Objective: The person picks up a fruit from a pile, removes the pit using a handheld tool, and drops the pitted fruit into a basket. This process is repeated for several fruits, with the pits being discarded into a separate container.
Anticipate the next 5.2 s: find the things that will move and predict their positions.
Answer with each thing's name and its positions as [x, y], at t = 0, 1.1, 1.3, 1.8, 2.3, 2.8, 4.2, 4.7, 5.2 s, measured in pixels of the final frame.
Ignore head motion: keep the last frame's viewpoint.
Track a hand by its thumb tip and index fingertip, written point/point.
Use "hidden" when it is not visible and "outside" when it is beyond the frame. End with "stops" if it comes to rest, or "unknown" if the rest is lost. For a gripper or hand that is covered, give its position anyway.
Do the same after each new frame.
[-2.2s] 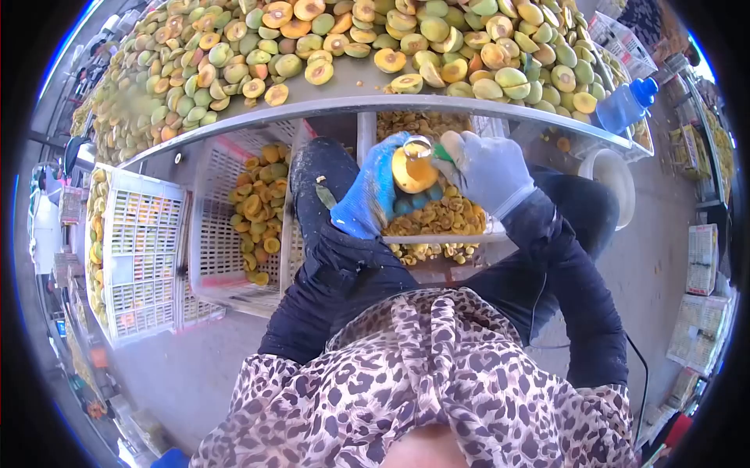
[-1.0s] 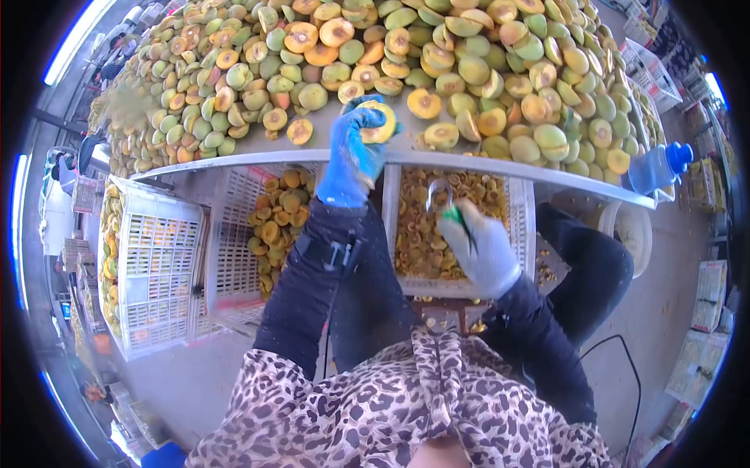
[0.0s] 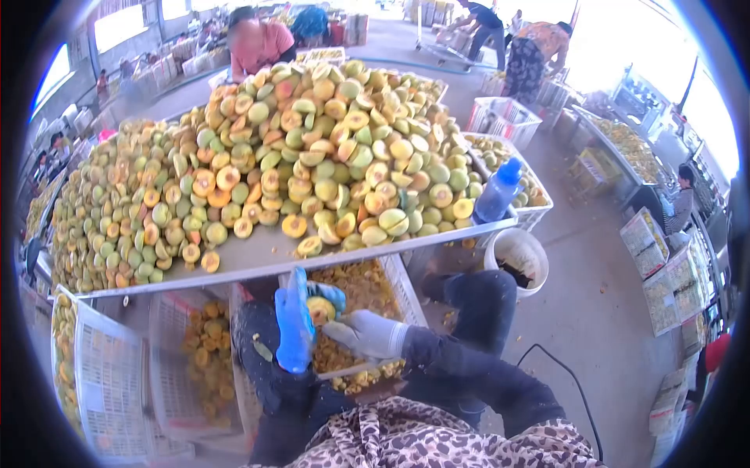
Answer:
green-handled pitting tool: [333, 321] [359, 279] [347, 286] [386, 302] [326, 319] [293, 298] [351, 291] [381, 298] [354, 319]
yellow-green peach half: [320, 311] [320, 295] [324, 301] hidden hidden hidden hidden hidden hidden
small yellow peach half: [211, 261] [211, 261] [211, 261] [211, 261] [221, 245] [274, 290] [330, 301] [212, 335] hidden
left hand: [292, 274]/[324, 279] [302, 279]/[314, 272] [311, 291]/[311, 272] [207, 295]/[198, 286] [224, 248]/[223, 245] [238, 275]/[275, 271] [311, 283]/[320, 278] [235, 279]/[230, 280] [330, 247]/[316, 231]
right hand: [326, 333]/[342, 344] [353, 285]/[369, 285] [344, 293]/[360, 290] [378, 303]/[391, 303] [323, 325]/[332, 319] [286, 307]/[299, 312] [348, 299]/[361, 294] [372, 300]/[388, 300] [353, 327]/[363, 322]

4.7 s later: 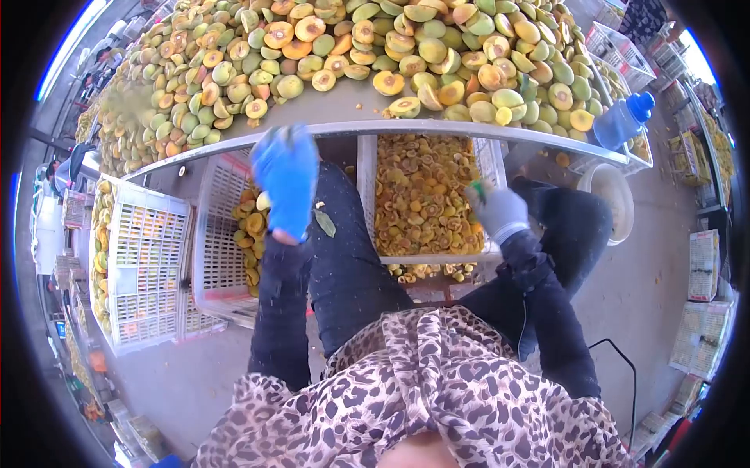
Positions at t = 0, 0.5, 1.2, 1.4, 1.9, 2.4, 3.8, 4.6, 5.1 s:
green-handled pitting tool: [477, 188] [440, 205] [441, 166] [435, 177] [431, 196] [433, 232] [485, 185] [459, 150] [440, 172]
yellow-green peach half: [404, 108] [410, 120] [421, 149] [419, 155] [420, 176] [419, 197] hidden hidden hidden
large yellow peach half: [429, 97] [429, 97] [429, 97] [429, 97] [429, 97] [429, 97] [429, 97] [416, 99] [426, 148]
left hand: [305, 133]/[299, 134] [428, 115]/[414, 95] [385, 115]/[431, 115] [362, 126]/[414, 120] [387, 132]/[442, 148] [407, 183]/[435, 154] [296, 162]/[294, 172] [412, 82]/[425, 71] [384, 107]/[427, 116]
right hand: [468, 188]/[483, 193] [437, 214]/[448, 211] [433, 176]/[442, 181] [426, 190]/[444, 195] [429, 204]/[434, 208] [439, 213]/[438, 260] [476, 188]/[491, 193] [455, 156]/[457, 165] [434, 178]/[432, 186]

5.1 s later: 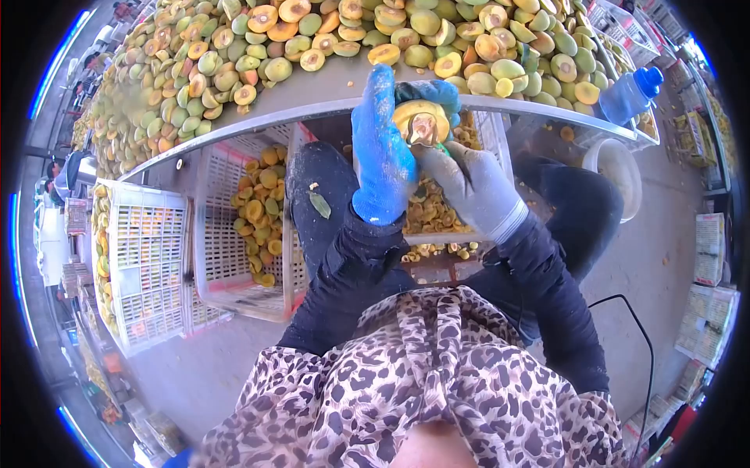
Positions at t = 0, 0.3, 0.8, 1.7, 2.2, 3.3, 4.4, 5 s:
green-handled pitting tool: [436, 149] [442, 194] [445, 194] [440, 153] [475, 147] [452, 127] [452, 228] [473, 196]
golden peach half: [383, 55] [383, 55] [383, 55] [383, 55] [383, 55] [428, 109] [431, 176] [383, 143]
large yellow peach half: [421, 123] [432, 147] [432, 146] [402, 166] [287, 190] hidden hidden hidden
left hand: [370, 82]/[419, 89] [423, 94]/[450, 123] [389, 105]/[441, 112] [368, 130]/[416, 145] [274, 175]/[285, 174] [398, 77]/[439, 78] [435, 162]/[424, 111] [345, 115]/[378, 103]
right hand: [429, 155]/[428, 164] [439, 176]/[446, 224] [446, 175]/[452, 227] [433, 165]/[456, 157] [466, 148]/[482, 150] [444, 138]/[459, 135] [447, 201]/[461, 248] [488, 171]/[471, 222]

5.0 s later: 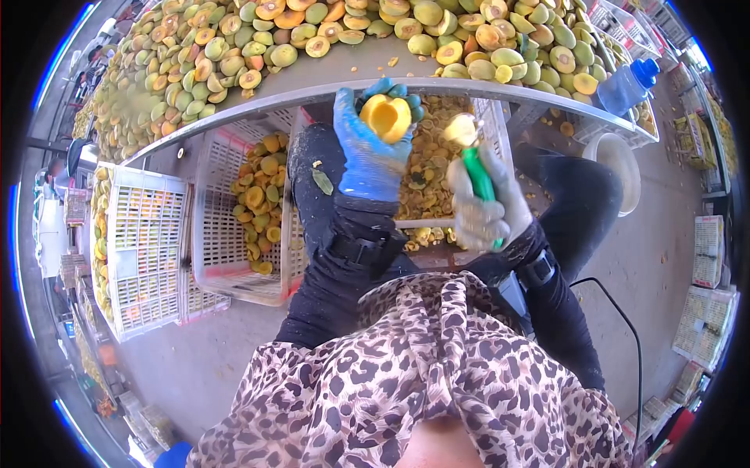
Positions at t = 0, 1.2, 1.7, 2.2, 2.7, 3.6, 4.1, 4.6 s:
green-handled pitting tool: [473, 164] [476, 155] [438, 195] [453, 166] [449, 111] [447, 164] [454, 184] [452, 126]
green-skinned peach half: [455, 73] [455, 73] [448, 70] [413, 66] [427, 93] [435, 121] [417, 115] [419, 131]
left hand: [349, 91]/[381, 81] [269, 139]/[259, 130] [441, 63]/[442, 50] [424, 52]/[407, 43] [386, 63]/[433, 67] [396, 75]/[438, 96] [401, 88]/[436, 92] [410, 118]/[416, 106]
right hand: [488, 141]/[472, 188] [471, 153]/[488, 157] [436, 198]/[447, 199] [451, 176]/[461, 171] [441, 119]/[449, 126] [441, 145]/[447, 189] [462, 157]/[461, 209] [450, 136]/[467, 140]

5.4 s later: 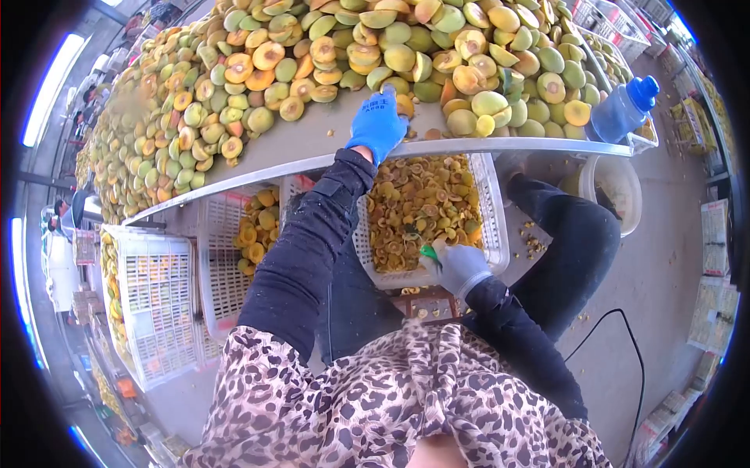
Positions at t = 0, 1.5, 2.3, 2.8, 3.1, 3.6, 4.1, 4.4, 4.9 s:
green-handled pitting tool: [428, 252] [428, 275] [466, 214] [428, 247] [428, 238] [406, 210] [407, 245] [408, 246] [405, 281]
yellow peach half: [403, 105] [396, 222] hidden hidden hidden hidden hidden hidden hidden
pale green peach half: hidden hidden hidden hidden [381, 105] [382, 185] [384, 229] [386, 235] [381, 248]
left hand: [406, 113]/[387, 92] [376, 179]/[414, 185] [271, 228]/[267, 220] [394, 88]/[378, 57] [383, 85]/[381, 83] [337, 160]/[395, 157] [370, 215]/[373, 177] [365, 218]/[394, 201] [324, 214]/[393, 210]
right hand: [426, 257]/[440, 255] [427, 256]/[434, 291] [462, 215]/[474, 222] [427, 250]/[441, 248] [427, 244]/[440, 241] [403, 220]/[414, 217] [397, 256]/[425, 250] [402, 259]/[420, 255] [404, 268]/[403, 296]

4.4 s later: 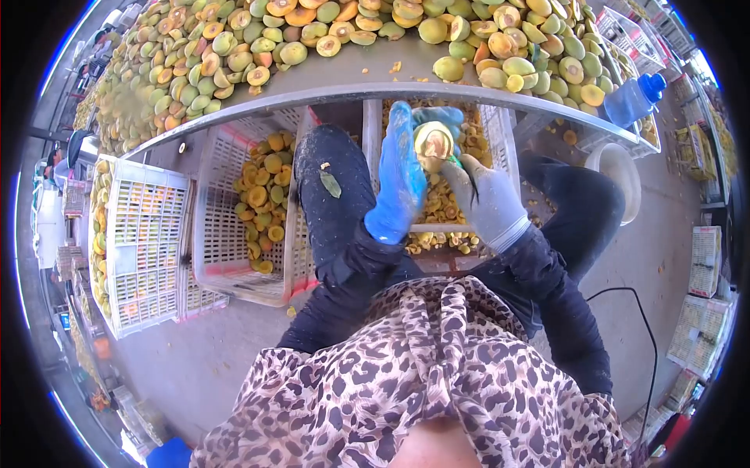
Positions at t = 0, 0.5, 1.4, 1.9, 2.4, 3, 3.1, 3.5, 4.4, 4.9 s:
green-handled pitting tool: [450, 160] [451, 186] [467, 193] [483, 143] [476, 151] [455, 185] [465, 171] [478, 105] [459, 186] [468, 192]
pale green peach half: [432, 143] [434, 146] [452, 154] [411, 135] [358, 175] hidden hidden hidden hidden hidden
yellow-green peach half: [448, 68] [448, 68] [448, 68] [448, 68] [448, 68] [456, 67] [451, 61] [460, 84] [437, 143] [458, 152]
left hand: [419, 117]/[441, 115] [385, 101]/[449, 113] [446, 113]/[474, 127] [391, 105]/[415, 111] [337, 134]/[342, 140] [451, 75]/[456, 57] [453, 64]/[454, 54] [438, 47]/[476, 71] [410, 97]/[463, 115] [452, 119]/[478, 135]
right hand: [445, 169]/[457, 175] [455, 168]/[444, 206] [471, 172]/[475, 220] [472, 142]/[484, 159] [468, 154]/[482, 160] [452, 191]/[464, 191] [462, 178]/[471, 176] [474, 114]/[489, 116] [455, 171]/[445, 201] [469, 171]/[477, 219]

